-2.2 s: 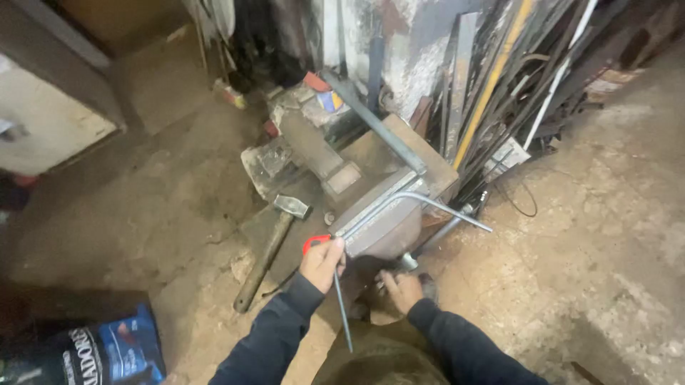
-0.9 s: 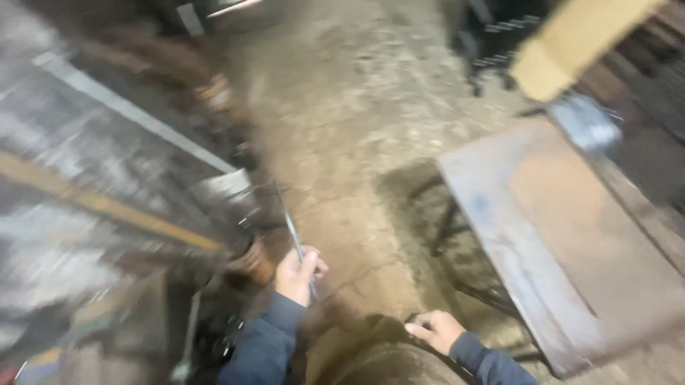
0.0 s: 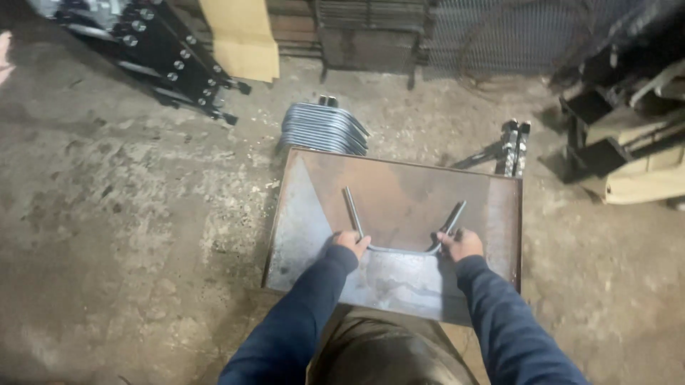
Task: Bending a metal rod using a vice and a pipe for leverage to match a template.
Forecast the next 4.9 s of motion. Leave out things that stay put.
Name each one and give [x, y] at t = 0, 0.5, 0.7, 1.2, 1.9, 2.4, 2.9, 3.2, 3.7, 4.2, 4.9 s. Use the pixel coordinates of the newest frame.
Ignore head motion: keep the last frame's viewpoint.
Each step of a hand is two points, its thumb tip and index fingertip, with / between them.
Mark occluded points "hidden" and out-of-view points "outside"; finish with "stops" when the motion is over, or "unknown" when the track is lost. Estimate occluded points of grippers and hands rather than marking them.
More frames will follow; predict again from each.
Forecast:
U-shaped bent metal rod: [401, 251] [405, 241] stops
left hand: [369, 238]/[361, 246] [370, 223]/[358, 231] [370, 222]/[357, 232] [368, 220]/[359, 231] [367, 218]/[356, 226] [366, 220]/[355, 225] [367, 218]/[361, 231] [367, 217]/[359, 227] [369, 219]/[361, 232] [367, 218]/[359, 229] [368, 220]/[353, 227]

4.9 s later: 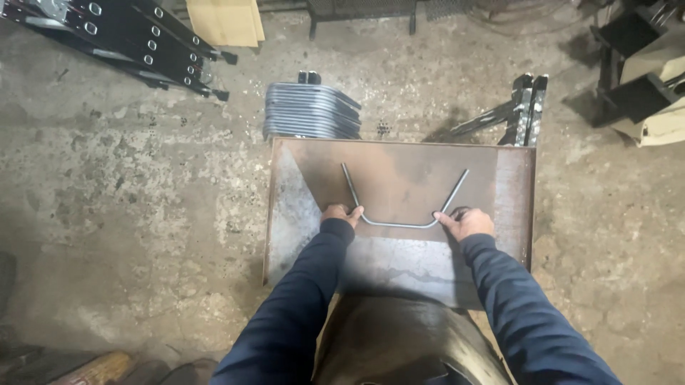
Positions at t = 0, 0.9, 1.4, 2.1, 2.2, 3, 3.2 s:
U-shaped bent metal rod: [400, 225] [396, 297] [404, 300] [321, 160] [309, 116] [311, 80] [310, 78]
left hand: [361, 207]/[348, 214] [361, 273]/[352, 287] [384, 305]/[374, 284] [309, 163]/[308, 165] [297, 120]/[298, 120] [302, 75]/[303, 77] [299, 77]/[302, 78]
right hand: [435, 216]/[454, 223] [436, 283]/[451, 301] [459, 283]/[474, 295] [436, 300]/[466, 266] [427, 299]/[467, 256] [454, 275]/[458, 265] [452, 270]/[456, 265]

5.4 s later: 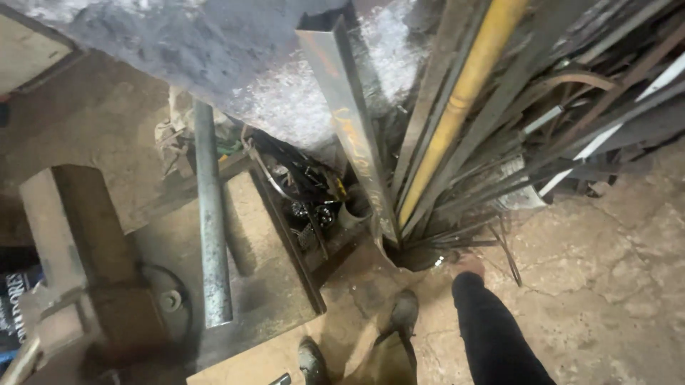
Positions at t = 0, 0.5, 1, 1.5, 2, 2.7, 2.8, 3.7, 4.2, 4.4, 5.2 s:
straight metal rod: [455, 244] [481, 266] outside outside outside outside outside outside outside outside outside
steel vice handle: [280, 380] [280, 380] [280, 380] [280, 380] [280, 380] [280, 380] [280, 380] outside [289, 382] outside outside
right hand: [448, 250]/[457, 252] [507, 283]/[512, 283] outside outside outside outside outside outside outside outside outside

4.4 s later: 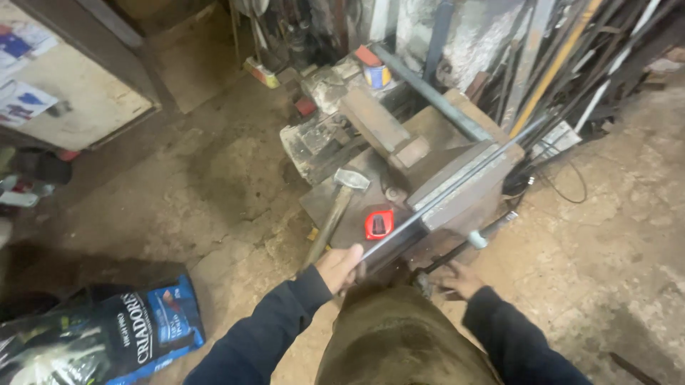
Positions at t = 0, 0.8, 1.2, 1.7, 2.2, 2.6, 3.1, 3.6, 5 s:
red tape measure: [379, 224] [379, 224] [382, 223] [380, 309] [291, 334] [308, 308] [310, 306] [364, 247] hidden
steel vice handle: [466, 245] [455, 260] [449, 254] [449, 256] [449, 256] [449, 256] [449, 256] [451, 254] [505, 214]
left hand: [356, 248]/[357, 274] [289, 162]/[274, 156] [390, 246]/[371, 210] [382, 337]/[376, 282] [292, 355]/[295, 331] [307, 328]/[310, 307] [311, 322]/[313, 302] [386, 263]/[381, 253] [413, 224]/[406, 223]
right hand: [442, 282]/[440, 265] [367, 314]/[372, 301] [426, 312]/[421, 297] [395, 316]/[395, 304] [394, 250]/[391, 250] [404, 238]/[405, 254] [403, 241]/[407, 262] [437, 295]/[445, 288] [521, 189]/[531, 177]

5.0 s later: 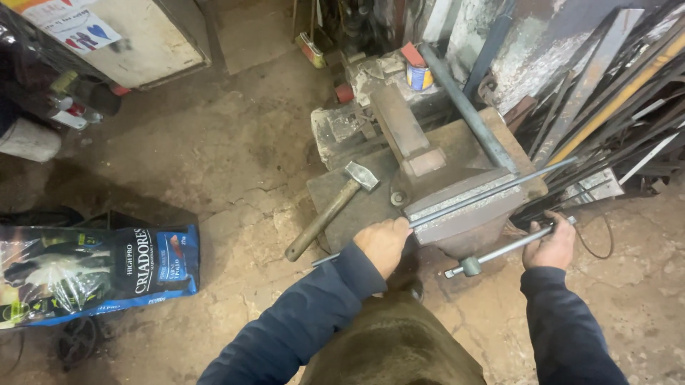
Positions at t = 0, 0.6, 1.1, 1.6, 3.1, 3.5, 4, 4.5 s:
red tape measure: hidden hidden [351, 246] [351, 246] [280, 288] [282, 285] [376, 237] [381, 228]
steel vice handle: [510, 247] [509, 247] [438, 275] [436, 273] [396, 284] [396, 284] [446, 269] [421, 279]
left hand: [407, 233]/[400, 231] [404, 231]/[399, 231] [403, 229]/[399, 229] [328, 249]/[321, 231] [271, 290]/[284, 280] [273, 288]/[284, 278] [380, 251]/[372, 229] [360, 247]/[360, 221]
right hand: [534, 226]/[548, 217] [531, 228]/[547, 215] [429, 281]/[437, 267] [431, 308]/[428, 297] [403, 244]/[396, 252] [403, 245]/[395, 253] [402, 289]/[402, 274] [408, 307]/[410, 290]

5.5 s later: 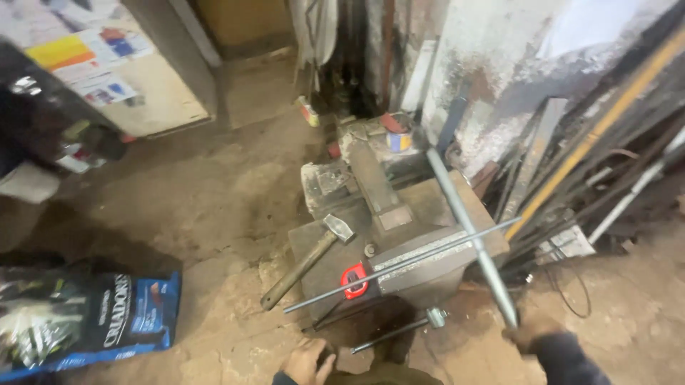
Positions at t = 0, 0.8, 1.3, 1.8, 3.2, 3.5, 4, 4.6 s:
galvanized steel pipe: [471, 233] outside [211, 375] [258, 331] outside outside outside outside
left hand: [330, 357]/[325, 347] outside unknown
right hand: [502, 328]/[511, 322] outside [183, 383]/[188, 375] [213, 374]/[241, 372] outside outside outside outside

